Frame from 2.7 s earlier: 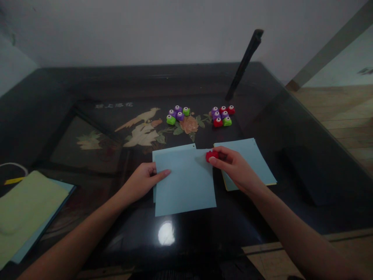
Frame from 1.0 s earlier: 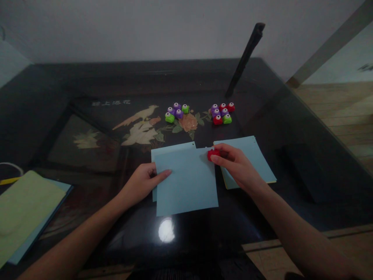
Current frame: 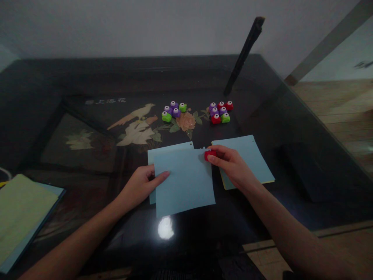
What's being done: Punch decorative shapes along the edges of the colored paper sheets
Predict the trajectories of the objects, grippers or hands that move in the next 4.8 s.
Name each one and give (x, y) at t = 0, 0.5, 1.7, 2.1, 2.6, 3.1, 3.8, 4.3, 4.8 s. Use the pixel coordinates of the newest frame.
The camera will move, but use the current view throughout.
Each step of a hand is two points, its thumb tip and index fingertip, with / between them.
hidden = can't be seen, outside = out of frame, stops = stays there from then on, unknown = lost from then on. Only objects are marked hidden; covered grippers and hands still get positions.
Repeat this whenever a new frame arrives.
red craft punch: (210, 155) (211, 153) (214, 152) (214, 153) (213, 153) (216, 153) (221, 147) (224, 143) (241, 130)
light blue paper sheet: (184, 181) (186, 179) (184, 179) (184, 179) (184, 179) (182, 178) (183, 177) (181, 174) (179, 174)
left hand: (171, 173)/(167, 179) (170, 174)/(166, 182) (169, 171)/(164, 176) (169, 171)/(164, 178) (168, 171)/(165, 177) (166, 170)/(160, 178) (166, 170)/(154, 179) (167, 167)/(163, 169) (164, 165)/(164, 167)
right hand: (206, 157)/(206, 151) (207, 156)/(207, 149) (211, 155)/(208, 148) (212, 157)/(208, 148) (210, 156)/(207, 148) (213, 162)/(209, 147) (223, 147)/(217, 140) (229, 138)/(220, 137) (240, 132)/(238, 122)

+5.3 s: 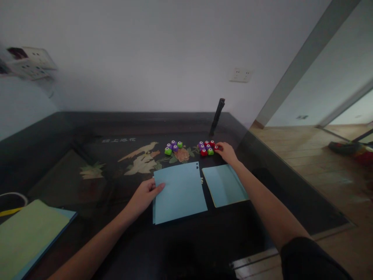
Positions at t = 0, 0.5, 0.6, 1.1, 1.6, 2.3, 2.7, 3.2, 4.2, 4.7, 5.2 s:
light blue paper sheet: (178, 192) (179, 193) (180, 192) (183, 198) (183, 198) (185, 209) (194, 207) (195, 207) (197, 208) (196, 208) (200, 208)
left hand: (168, 184)/(166, 189) (168, 185)/(165, 189) (168, 185)/(165, 190) (170, 190)/(166, 197) (169, 192)/(166, 199) (196, 185)/(200, 180) (198, 195)/(204, 194) (197, 194)/(204, 198) (200, 195)/(204, 196) (200, 194)/(204, 196) (194, 178)/(195, 179)
right hand: (216, 151)/(215, 147) (216, 149)/(215, 146) (210, 157)/(210, 157) (204, 175)/(207, 174) (206, 177)/(209, 176) (204, 185)/(205, 186) (211, 195)/(206, 194) (210, 197)/(205, 198) (209, 195)/(205, 195) (209, 194)/(205, 196) (212, 195)/(207, 197)

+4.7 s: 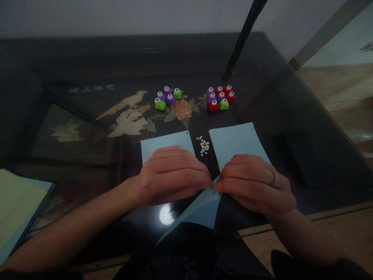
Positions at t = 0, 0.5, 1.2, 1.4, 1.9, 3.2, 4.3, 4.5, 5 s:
light blue paper sheet: (197, 208) (204, 221) (207, 225) (208, 194) (192, 174) (190, 180) (243, 149) stops
left hand: (206, 185)/(211, 187) (197, 146)/(198, 147) (199, 138)/(201, 137) (193, 137)/(196, 143) (167, 167)/(159, 178) (165, 167)/(164, 172) (223, 179)/(230, 173) (221, 177)/(228, 172) (186, 145)/(194, 137)
right hand: (221, 184)/(214, 188) (228, 192)/(219, 197) (218, 179)/(215, 176) (221, 151)/(218, 141) (222, 132)/(216, 130) (212, 139)/(215, 142) (253, 127)/(254, 127) (254, 128)/(255, 124) (260, 126)/(259, 122)

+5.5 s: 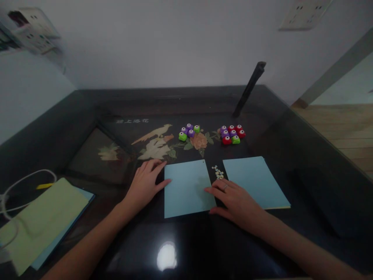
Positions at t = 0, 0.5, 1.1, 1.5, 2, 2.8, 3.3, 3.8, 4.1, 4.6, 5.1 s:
light blue paper sheet: (188, 187) (188, 187) (183, 183) (178, 184) (179, 185) (196, 192) (193, 197) (194, 196) (194, 196) (194, 197) (195, 199)
green craft punch: (182, 136) (182, 136) (182, 136) (182, 136) (183, 137) (236, 169) (225, 171) (226, 173) (226, 173) (224, 175) (221, 177)
left hand: (170, 179)/(168, 163) (170, 178)/(170, 166) (165, 168)/(162, 166) (161, 165)/(159, 165) (162, 167)/(161, 166) (178, 172)/(176, 171) (177, 178)/(172, 181) (177, 177)/(174, 179) (178, 177)/(174, 179) (178, 178)/(176, 177) (179, 180)/(177, 179)
right hand: (212, 209)/(204, 191) (210, 211)/(203, 187) (215, 147)/(213, 155) (181, 136)/(182, 133) (181, 142)/(182, 137) (228, 176)/(228, 166) (226, 172)/(218, 168) (225, 173)/(221, 173) (223, 175)/(221, 173) (222, 177)/(220, 174) (218, 180)/(217, 175)

